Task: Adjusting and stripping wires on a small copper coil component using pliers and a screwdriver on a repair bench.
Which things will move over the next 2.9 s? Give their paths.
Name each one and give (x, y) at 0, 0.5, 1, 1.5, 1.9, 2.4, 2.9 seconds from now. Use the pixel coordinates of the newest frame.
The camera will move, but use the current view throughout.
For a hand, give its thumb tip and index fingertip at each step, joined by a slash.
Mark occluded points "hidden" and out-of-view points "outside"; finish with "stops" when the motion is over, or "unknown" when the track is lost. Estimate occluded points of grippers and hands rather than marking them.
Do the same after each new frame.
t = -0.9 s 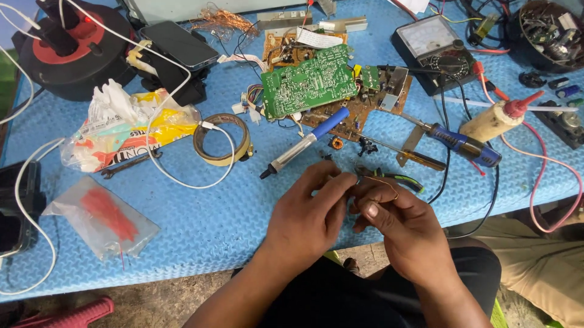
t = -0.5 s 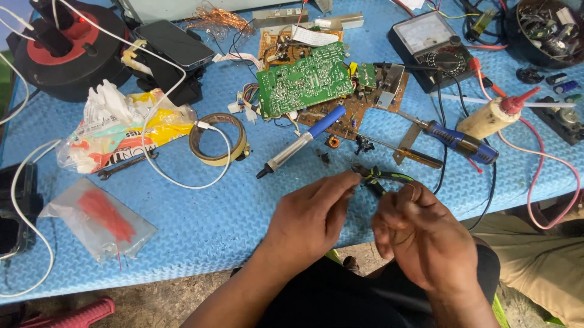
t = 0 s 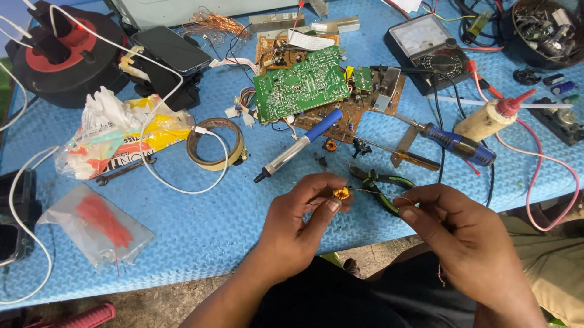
small toroidal copper coil with loose wire: (341, 193) (335, 194) (348, 171) (366, 149) (350, 152) (347, 154) (342, 145)
left hand: (335, 204)/(342, 184) (326, 197)/(342, 186) (337, 172)/(351, 167) (354, 153)/(382, 135) (345, 163)/(360, 151) (343, 165)/(358, 152) (338, 156)/(350, 137)
right hand: (408, 213)/(400, 202) (493, 189)/(473, 151) (363, 184)/(359, 158) (384, 153)/(382, 149) (368, 156)/(370, 144) (370, 159)/(369, 157) (365, 166)/(365, 163)

